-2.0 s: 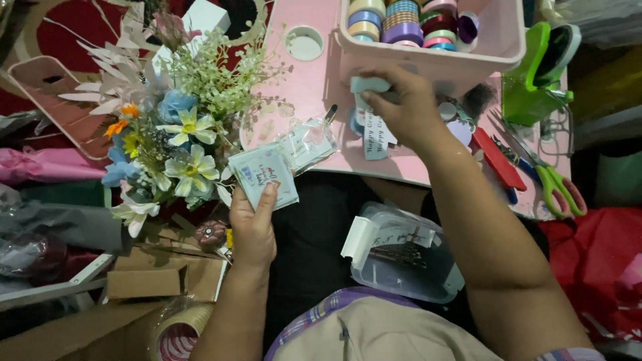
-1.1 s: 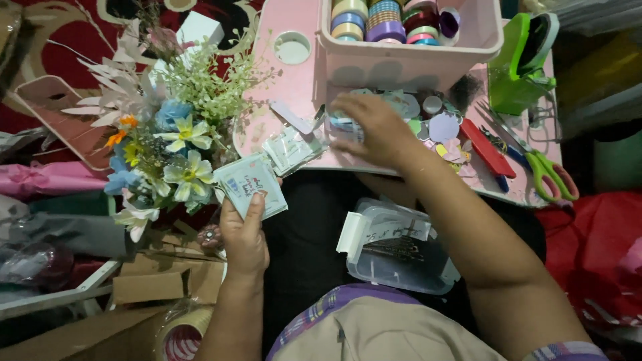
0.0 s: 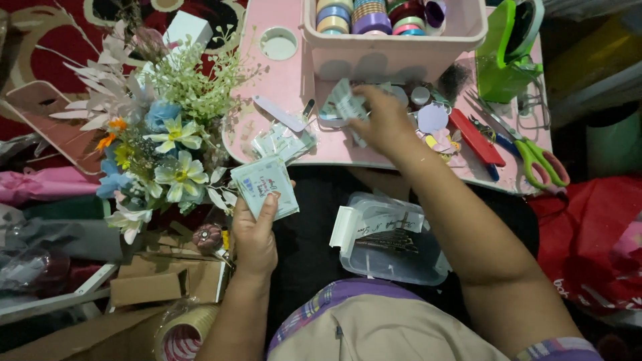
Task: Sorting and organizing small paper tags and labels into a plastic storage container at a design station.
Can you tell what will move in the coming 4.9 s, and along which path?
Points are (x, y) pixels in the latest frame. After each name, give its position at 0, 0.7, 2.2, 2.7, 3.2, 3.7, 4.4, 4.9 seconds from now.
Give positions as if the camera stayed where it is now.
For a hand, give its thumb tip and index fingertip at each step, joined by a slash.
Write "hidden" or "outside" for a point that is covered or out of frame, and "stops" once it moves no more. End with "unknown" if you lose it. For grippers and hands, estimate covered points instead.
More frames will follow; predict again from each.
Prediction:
stack of pale blue greeting cards: (265, 188) (259, 189) (265, 188) (265, 189) (273, 190) (272, 191) (273, 191) (290, 166)
white Happy Graduation labels: (343, 104) (322, 119) (312, 117) stops
bunch of assorted printed cards: hidden (389, 96) (389, 96) (355, 71) (370, 102) (368, 96) (384, 85) (449, 92)
left hand: (272, 194)/(268, 180) (266, 198)/(262, 180) (271, 195)/(266, 183) (273, 196)/(268, 182) (280, 196)/(276, 184) (279, 196)/(276, 184) (279, 195)/(277, 184) (298, 176)/(290, 160)
right hand: (352, 123)/(354, 91) (321, 135)/(315, 116) (332, 120)/(336, 111) (355, 80)/(344, 70) (366, 136)/(370, 104) (387, 109)/(375, 94) (392, 91)/(383, 82) (440, 94)/(436, 82)

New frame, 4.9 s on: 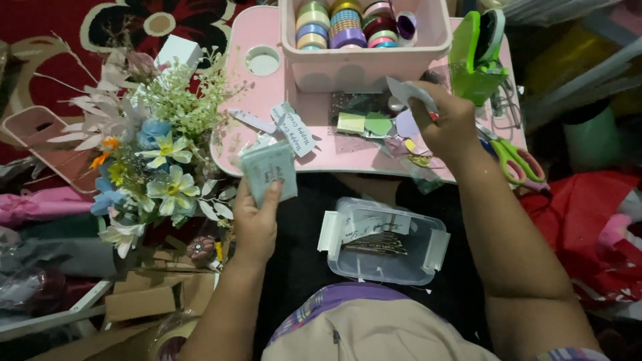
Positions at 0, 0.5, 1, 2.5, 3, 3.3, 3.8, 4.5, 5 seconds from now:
stack of pale blue greeting cards: (269, 171) (346, 151) (354, 152) (348, 153) stops
bunch of assorted printed cards: (411, 95) (450, 123) (460, 155) (395, 209) (393, 210) (388, 209) (372, 206) (351, 199) (348, 202)
blue scalloped paper tag: hidden hidden hidden hidden (406, 239) (401, 231) (391, 222) (373, 209) (381, 205)
lavender scalloped paper tag: hidden hidden hidden (418, 188) (409, 184) (406, 183) (385, 178) (361, 173) (352, 172)
left hand: (278, 182)/(271, 167) (344, 162)/(337, 136) (347, 156)/(343, 136) (398, 217)/(406, 217) (402, 227)/(398, 207) (394, 227)/(391, 211) (385, 218)/(377, 196) (372, 214)/(355, 189) (360, 211)/(344, 187)
right hand: (408, 99)/(402, 87) (451, 125)/(447, 119) (456, 156)/(457, 149) (401, 227)/(441, 185) (425, 215)/(459, 182) (428, 210)/(459, 180) (416, 217)/(443, 182) (390, 218)/(404, 181) (402, 208)/(416, 178)

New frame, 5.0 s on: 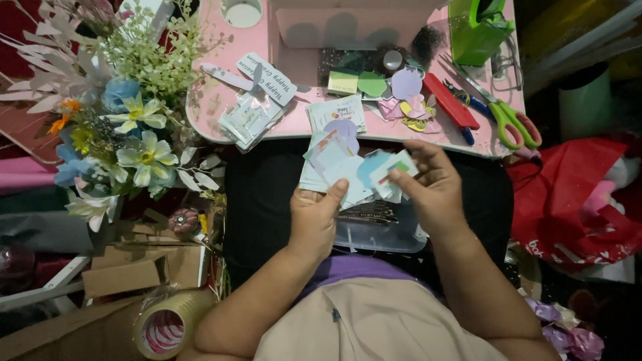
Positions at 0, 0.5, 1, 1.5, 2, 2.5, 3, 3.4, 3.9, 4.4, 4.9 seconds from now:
bunch of assorted printed cards: (336, 168) (328, 169) (326, 166) (350, 174) (357, 178) (360, 185) (361, 189) (362, 188) (347, 181) (355, 177) (366, 181)
blue scalloped paper tag: (372, 171) (399, 108) (392, 116) stops
lavender scalloped paper tag: (341, 134) (334, 134) (331, 133) (355, 139) (373, 147) (376, 152) (381, 158) (392, 159) (399, 104) stops
left hand: (350, 177)/(333, 152) (342, 169)/(331, 153) (343, 167)/(333, 158) (362, 180)/(346, 157) (362, 177)/(358, 175) (353, 180)/(359, 172) (366, 194)/(363, 177) (365, 197)/(362, 179) (351, 183)/(346, 171) (351, 177)/(353, 169) (340, 177)/(349, 175)
right hand: (394, 174)/(409, 142) (411, 114)/(428, 86) (411, 116)/(427, 85) (384, 184)/(398, 145) (385, 186)/(407, 143) (383, 197)/(404, 147) (386, 188)/(404, 148) (399, 160)/(402, 151) (405, 106)/(424, 88) (366, 193)/(375, 166) (388, 193)/(399, 168)

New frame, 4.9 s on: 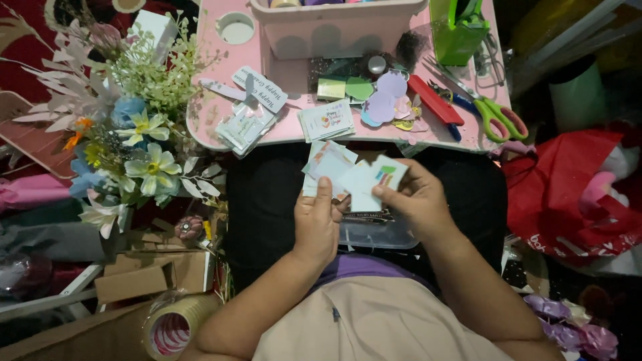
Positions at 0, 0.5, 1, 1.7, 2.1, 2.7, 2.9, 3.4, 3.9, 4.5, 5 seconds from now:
bunch of assorted printed cards: (353, 178) (355, 182) (358, 182) (361, 204) (353, 202) (353, 215) (352, 218) (353, 224) (337, 117) (334, 108) (335, 117)
left hand: (327, 175)/(336, 173) (337, 179)/(344, 171) (326, 182)/(341, 168) (344, 190)/(350, 154) (337, 183)/(352, 162) (332, 178)/(372, 176) (334, 179)/(363, 172) (363, 181)/(362, 164) (319, 125)/(316, 120) (328, 124)/(327, 110) (328, 130)/(329, 121)
right hand: (375, 189)/(384, 165) (366, 197)/(372, 184) (372, 194)/(376, 182) (365, 210)/(366, 190) (358, 206)/(373, 161) (351, 245)/(353, 180) (353, 256)/(350, 184) (360, 210)/(349, 168) (349, 117)/(352, 94) (336, 118)/(337, 112) (382, 124)/(385, 91)

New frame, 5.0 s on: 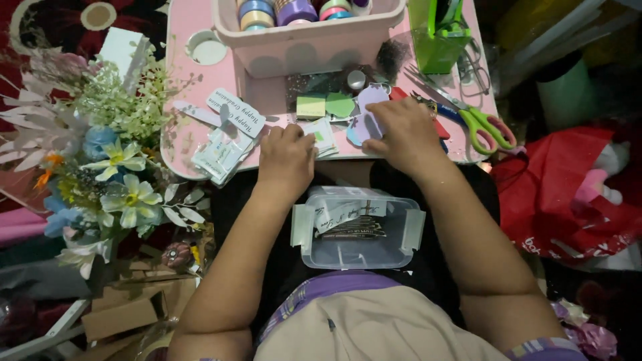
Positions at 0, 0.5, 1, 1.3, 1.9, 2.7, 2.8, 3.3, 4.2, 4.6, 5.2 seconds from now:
blue scalloped paper tag: (354, 134) (357, 140) (341, 154) (331, 163) (307, 184) hidden hidden hidden (340, 196) (346, 189) (357, 197)
lavender scalloped paper tag: (367, 125) (368, 133) (343, 174) (326, 182) (321, 182) hidden hidden hidden hidden hidden hidden
lavender scalloped paper tag: (373, 98) (373, 98) (373, 98) (373, 98) (377, 102) (350, 201) (350, 205) (351, 201) (362, 197) (384, 180) (371, 193)
left hand: (312, 151)/(312, 143) (313, 151)/(310, 140) (335, 161)/(347, 121) (311, 161)/(330, 147) (289, 159)/(328, 152) (329, 171)/(366, 175) (332, 175)/(367, 177) (336, 179)/(355, 166) (348, 196)/(346, 175) (329, 183)/(334, 175) (347, 185)/(338, 182)
right hand: (367, 142)/(368, 109) (369, 137)/(371, 122) (346, 175)/(353, 152) (368, 112)/(378, 86) (384, 101)/(380, 80) (351, 194)/(343, 171) (349, 193)/(347, 181) (364, 191)/(365, 184) (366, 197)/(368, 172) (389, 182)/(402, 153) (366, 205)/(373, 174)

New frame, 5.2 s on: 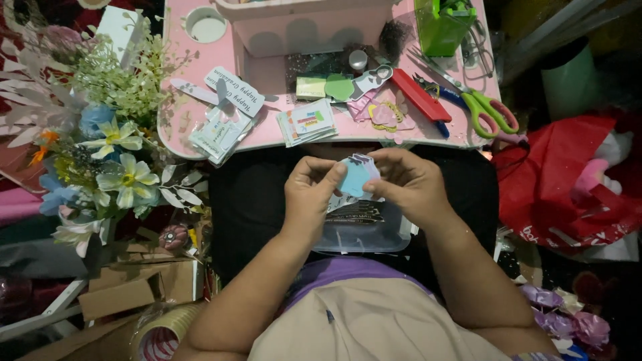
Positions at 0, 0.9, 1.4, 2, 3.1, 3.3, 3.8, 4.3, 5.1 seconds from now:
blue scalloped paper tag: (354, 178) (299, 175) (301, 167) hidden hidden hidden hidden hidden hidden
lavender scalloped paper tag: (369, 174) (304, 192) (307, 183) hidden hidden hidden hidden hidden hidden
green scalloped paper tag: (339, 87) (333, 88) (330, 130) (325, 198) (311, 115) (291, 77) (294, 80) (302, 78) (298, 82)
yellow and pink paper tag: (383, 114) (383, 114) (383, 114) (383, 114) (383, 114) (383, 114) (380, 108) (409, 106) (458, 102)
left hand: (345, 165)/(336, 163) (280, 155)/(300, 148) (275, 149)/(297, 140) (322, 169)/(329, 150) (308, 130)/(303, 120) (286, 88)/(278, 63) (288, 91)/(278, 73) (304, 82)/(294, 58) (379, 128)/(382, 104)
right hand: (364, 186)/(371, 155) (331, 97)/(337, 77) (334, 123)/(345, 129) (309, 214)/(303, 168) (382, 155)/(390, 135) (416, 137)/(427, 123) (389, 126)/(385, 113) (383, 117)/(375, 97) (463, 105)/(482, 86)

